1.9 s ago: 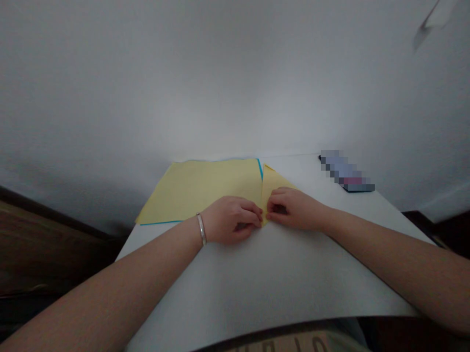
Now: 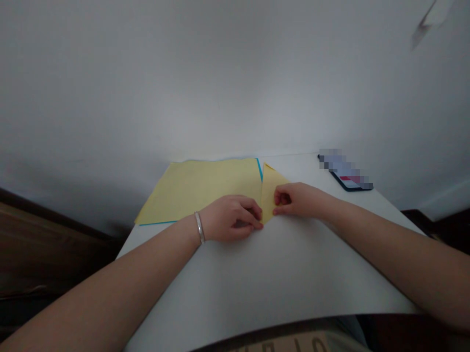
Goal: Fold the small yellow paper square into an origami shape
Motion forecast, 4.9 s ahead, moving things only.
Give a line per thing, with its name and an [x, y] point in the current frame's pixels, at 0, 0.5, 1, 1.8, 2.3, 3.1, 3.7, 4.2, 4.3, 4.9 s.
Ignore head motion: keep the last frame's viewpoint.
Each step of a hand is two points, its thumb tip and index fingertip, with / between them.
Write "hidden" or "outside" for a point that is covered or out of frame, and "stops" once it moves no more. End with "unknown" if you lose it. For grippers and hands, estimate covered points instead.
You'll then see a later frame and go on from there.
small folded yellow paper: [272, 189] [272, 181] [272, 180] [277, 192] [273, 179] [271, 180] [276, 177] [290, 179] [293, 178] [277, 180]
left hand: [252, 228]/[264, 232] [253, 207]/[264, 204] [255, 211]/[261, 212] [257, 222]/[259, 220] [255, 215]/[259, 203] [254, 199]/[257, 199] [259, 201]/[256, 197] [258, 204]/[257, 202] [258, 205]/[257, 202] [252, 203]/[257, 196]
right hand: [275, 213]/[280, 206] [265, 208]/[278, 201] [262, 207]/[278, 200] [290, 187]/[290, 188] [269, 213]/[262, 204] [273, 200]/[274, 204] [271, 201]/[270, 200] [266, 203]/[266, 200] [267, 204]/[267, 203] [274, 192]/[274, 163]

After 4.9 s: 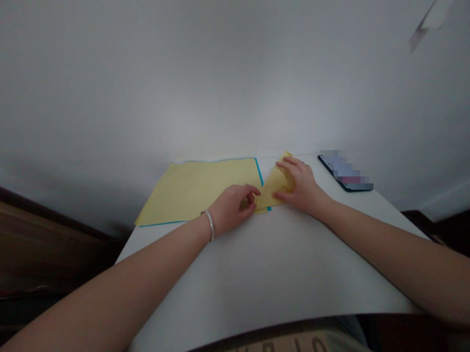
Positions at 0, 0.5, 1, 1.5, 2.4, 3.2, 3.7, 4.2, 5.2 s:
small folded yellow paper: [278, 182] [273, 175] [266, 182] [267, 185] [269, 187] [267, 186] [265, 186] [268, 183] [265, 169]
left hand: [253, 204]/[259, 197] [246, 204]/[254, 186] [262, 211]/[266, 178] [268, 207]/[270, 174] [262, 206]/[262, 165] [261, 195]/[267, 165] [255, 188]/[261, 166] [265, 198]/[257, 165] [252, 186]/[256, 170]
right hand: [275, 193]/[275, 165] [282, 177]/[285, 154] [269, 182]/[269, 156] [265, 190]/[266, 156] [276, 194]/[264, 160] [276, 188]/[266, 157] [278, 189]/[263, 165] [274, 191]/[263, 170] [267, 200]/[252, 189]

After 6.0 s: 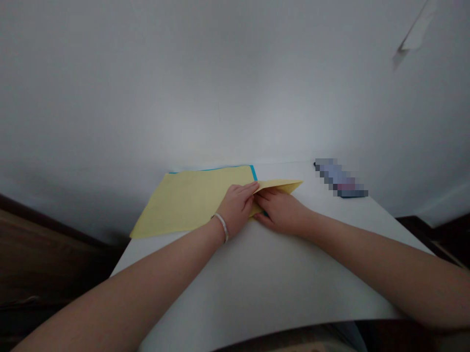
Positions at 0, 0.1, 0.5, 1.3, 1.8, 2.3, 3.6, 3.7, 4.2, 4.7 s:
small folded yellow paper: [272, 186] [272, 187] [252, 182] [258, 189] [257, 195] [260, 203] stops
left hand: [251, 196]/[261, 187] [251, 195]/[259, 186] [243, 198]/[254, 174] [249, 199]/[249, 172] [245, 200]/[256, 196] [240, 203]/[254, 197] [238, 209]/[249, 192] [237, 209]/[252, 193] [236, 209]/[254, 193] [240, 209]/[244, 193]
right hand: [256, 217]/[252, 200] [256, 216]/[250, 205] [267, 206]/[258, 203] [271, 196]/[260, 172] [272, 194]/[263, 182] [277, 200]/[267, 191] [281, 201]/[266, 194] [281, 201]/[266, 194] [278, 203]/[269, 196] [279, 204]/[278, 209]

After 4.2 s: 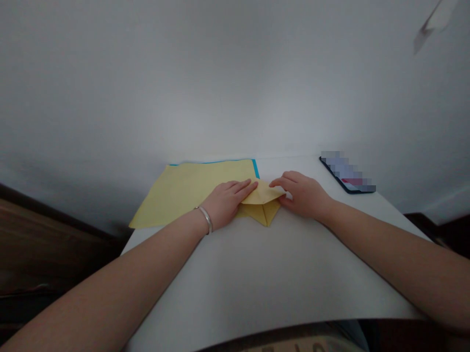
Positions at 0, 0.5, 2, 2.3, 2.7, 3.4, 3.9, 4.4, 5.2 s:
left hand: [237, 201]/[256, 185] [242, 201]/[246, 185] [237, 191]/[245, 188] [235, 193]/[246, 187] [236, 196]/[244, 186] [236, 196]/[242, 194] [247, 205]/[259, 190] [258, 209]/[262, 191] [263, 215]/[262, 190]
right hand: [282, 195]/[272, 188] [282, 196]/[281, 202] [280, 196]/[278, 198] [281, 199]/[277, 202] [282, 199]/[276, 203] [282, 199]/[278, 202] [283, 197]/[277, 199] [283, 192]/[269, 185] [282, 191]/[270, 188]

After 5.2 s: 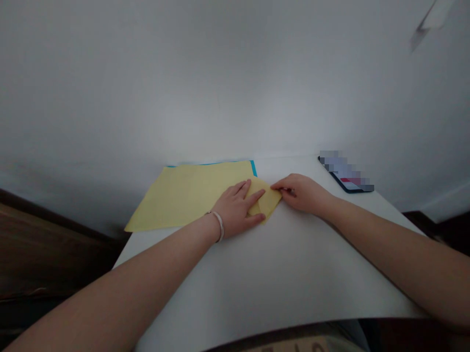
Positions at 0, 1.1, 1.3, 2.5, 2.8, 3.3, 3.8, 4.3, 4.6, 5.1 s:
left hand: [264, 216]/[264, 191] [254, 203]/[259, 178] [240, 190]/[245, 181] [240, 199]/[248, 190] [238, 199]/[246, 190] [239, 199]/[244, 193] [244, 206]/[246, 193] [263, 211]/[249, 193] [260, 210]/[253, 190] [264, 207]/[262, 187]
right hand: [283, 192]/[271, 189] [281, 193]/[270, 182] [286, 191]/[273, 179] [285, 194]/[280, 191] [283, 196]/[274, 193] [285, 197]/[273, 194] [287, 198]/[273, 196] [289, 196]/[275, 196] [278, 199]/[277, 196] [272, 207]/[273, 194]

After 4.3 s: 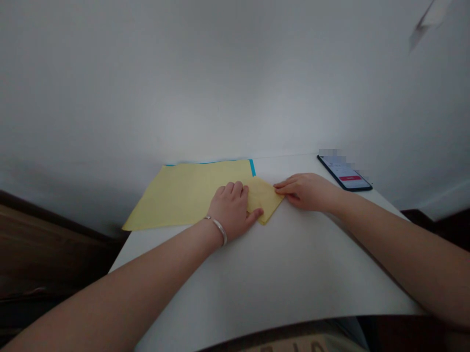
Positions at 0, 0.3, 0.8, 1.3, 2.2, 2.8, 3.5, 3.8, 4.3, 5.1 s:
left hand: [262, 210]/[248, 191] [259, 208]/[252, 188] [263, 205]/[261, 185] [268, 210]/[268, 188] [267, 211]/[275, 193] [267, 212]/[274, 195] [268, 211]/[274, 195] [269, 213]/[276, 195] [270, 214]/[266, 194] [257, 221]/[245, 194]
right hand: [288, 194]/[274, 194] [278, 197]/[276, 194] [271, 205]/[272, 193] [278, 195]/[274, 192] [278, 193]/[269, 187] [287, 196]/[288, 199] [282, 197]/[277, 192] [274, 191]/[265, 180] unknown

